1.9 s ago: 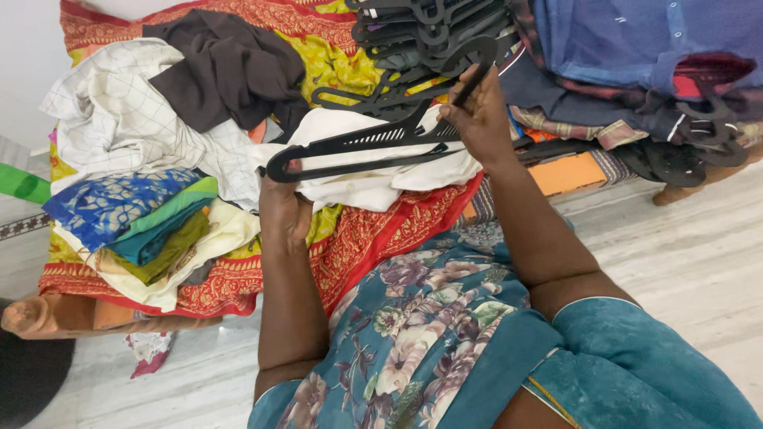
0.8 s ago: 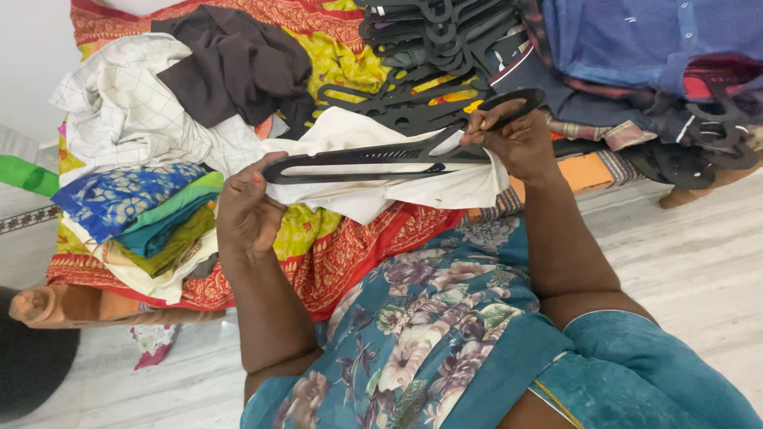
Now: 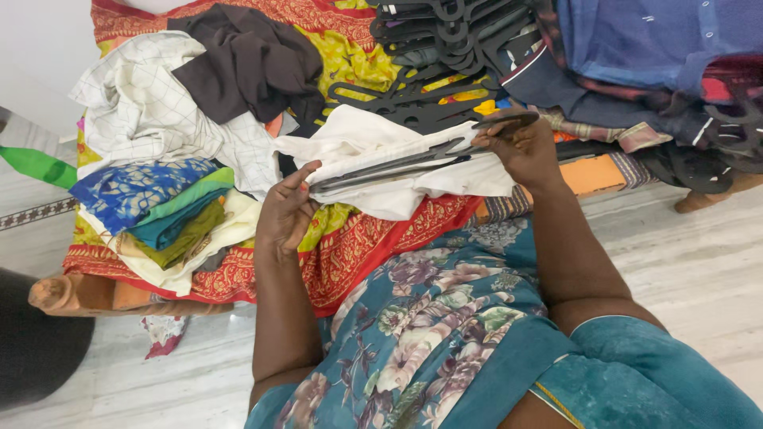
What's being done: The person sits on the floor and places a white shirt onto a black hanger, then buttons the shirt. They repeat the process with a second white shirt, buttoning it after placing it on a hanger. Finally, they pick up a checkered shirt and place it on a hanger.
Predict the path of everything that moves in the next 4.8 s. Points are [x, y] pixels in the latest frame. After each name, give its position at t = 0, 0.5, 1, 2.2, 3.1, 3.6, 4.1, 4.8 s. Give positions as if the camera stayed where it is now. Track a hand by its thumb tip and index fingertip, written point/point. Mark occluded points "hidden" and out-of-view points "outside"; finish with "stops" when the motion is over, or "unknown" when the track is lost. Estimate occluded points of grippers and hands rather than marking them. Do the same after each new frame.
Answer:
black plastic hanger: [423, 160] [427, 169] [412, 175] [404, 186] [520, 38] [475, 34] [428, 30] [447, 19]
plain white button-up shirt: [381, 161] [388, 163] [381, 165] [374, 163] [394, 107] [446, 64] [414, 124] [426, 132]
left hand: [306, 187]/[319, 166] [330, 187]/[337, 181] [317, 183]/[319, 177] [317, 176]/[312, 172] [317, 148]/[246, 130] [307, 135]/[284, 124] [392, 110]/[373, 83] [426, 217]/[436, 202]
right hand: [484, 141]/[491, 127] [467, 161]/[469, 152] [444, 157]/[449, 144] [428, 174]/[432, 162] [524, 1]/outside unknown

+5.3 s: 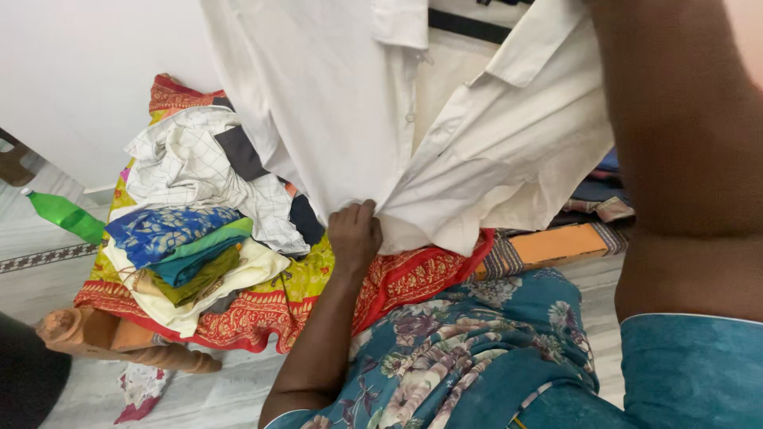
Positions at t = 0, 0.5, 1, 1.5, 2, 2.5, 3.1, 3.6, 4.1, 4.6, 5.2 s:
black plastic hanger: [430, 125] [424, 145] [424, 201] [404, 196] stops
plain white button-up shirt: [399, 137] [408, 219] [410, 247] [417, 246] [417, 252] [416, 261] [415, 267] stops
left hand: [371, 219]/[373, 203] [384, 268]/[385, 259] [377, 270]/[376, 258] [404, 239]/[406, 228] [406, 223]/[408, 212] [401, 226]/[396, 219] [408, 227]/[404, 221] [406, 229]/[402, 223] [403, 227]/[403, 222] [407, 227]/[406, 224] [407, 227]/[409, 227]

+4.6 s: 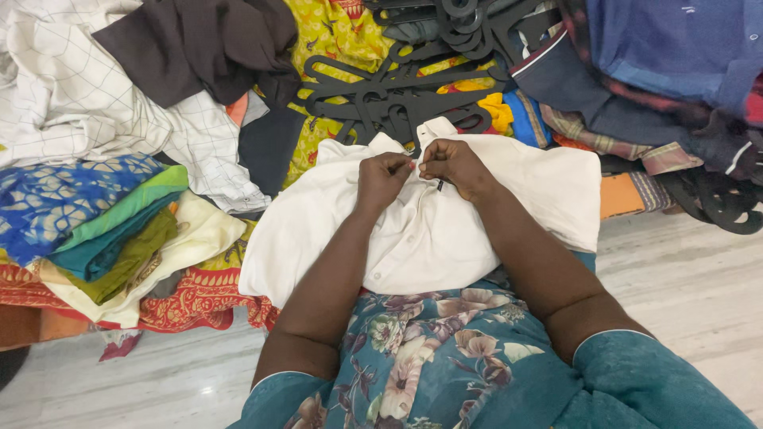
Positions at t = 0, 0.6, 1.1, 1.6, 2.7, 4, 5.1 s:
plain white button-up shirt: [417, 222] [416, 222] [416, 222] [416, 223] [417, 223] [416, 225] [411, 197]
left hand: [411, 166]/[410, 161] [411, 164]/[412, 163] [412, 166]/[414, 166] [409, 174]/[412, 168] [407, 171]/[402, 153] [415, 190]/[417, 179] [369, 148]/[355, 127]
right hand: [424, 168]/[426, 161] [425, 165]/[427, 158] [423, 167]/[420, 161] [417, 171]/[419, 163] [415, 175]/[408, 150] [423, 170]/[418, 161] [447, 132]/[450, 93]

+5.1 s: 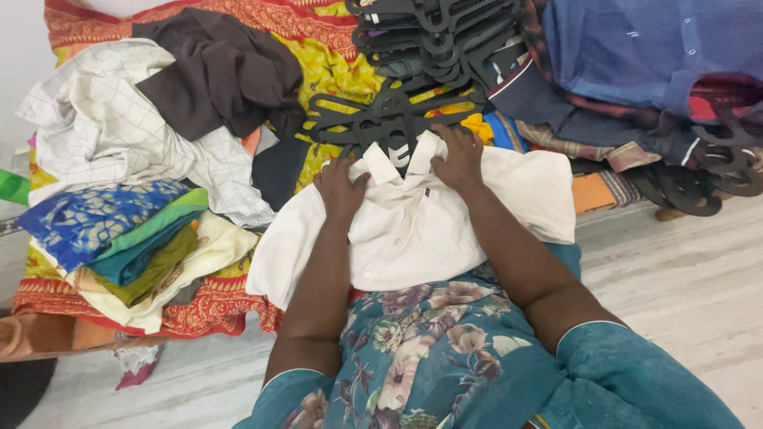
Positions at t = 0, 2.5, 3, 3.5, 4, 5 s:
black plastic hanger: [401, 157] hidden outside [532, 87] [552, 63] [543, 130]
plain white button-up shirt: [408, 220] [417, 86] [407, 118] [431, 152] [453, 149] [440, 187]
left hand: [368, 179]/[355, 162] [289, 213]/[274, 203] [267, 175]/[220, 151] [382, 261]/[374, 235] [361, 225]/[367, 209] [378, 254]/[365, 226]
right hand: [435, 161]/[435, 128] outside outside [574, 56]/[572, 72] [627, 41]/[622, 47] [603, 122]/[598, 126]

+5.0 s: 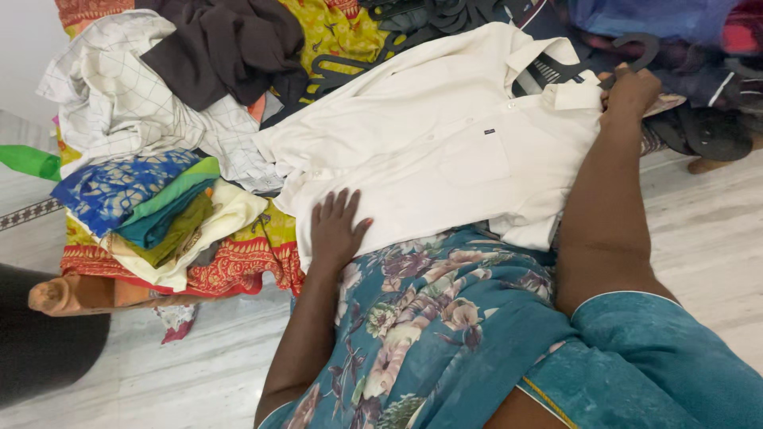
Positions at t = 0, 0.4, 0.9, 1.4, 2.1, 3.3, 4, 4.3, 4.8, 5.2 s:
black plastic hanger: [551, 74] [548, 75] [550, 71] [571, 61] outside [457, 138] [445, 144] stops
plain white button-up shirt: [435, 145] [434, 146] [434, 144] [436, 143] [441, 121] [393, 186] [381, 194] stops
left hand: [370, 219]/[355, 190] [348, 192]/[329, 179] [393, 209]/[381, 177] [390, 210]/[378, 183] [389, 212]/[379, 186] [416, 158]/[412, 159] [424, 180]/[424, 174] [426, 170]/[422, 169] [423, 173]/[426, 174] [423, 171]/[426, 175]
right hand: [621, 60]/[615, 66] [621, 63]/[616, 69] [622, 63]/[617, 70] [641, 25]/[632, 48] outside [479, 99]/[479, 108] [442, 185]/[439, 170] [443, 179]/[440, 168] [433, 182]/[433, 171] [433, 176]/[432, 173]

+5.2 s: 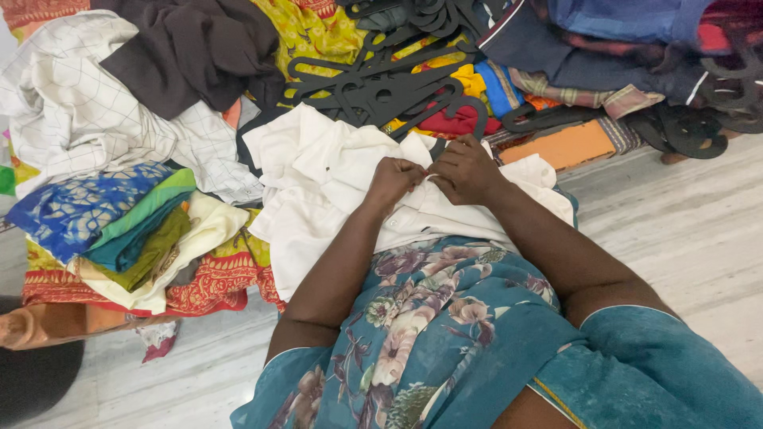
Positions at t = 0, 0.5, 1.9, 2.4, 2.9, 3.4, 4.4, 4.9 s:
left hand: [423, 173]/[426, 177] [428, 186]/[430, 183] [430, 178]/[431, 179] [428, 173]/[432, 177] [428, 171]/[432, 175] [439, 182]/[442, 178] [440, 177]/[439, 174] [437, 175]/[442, 177]

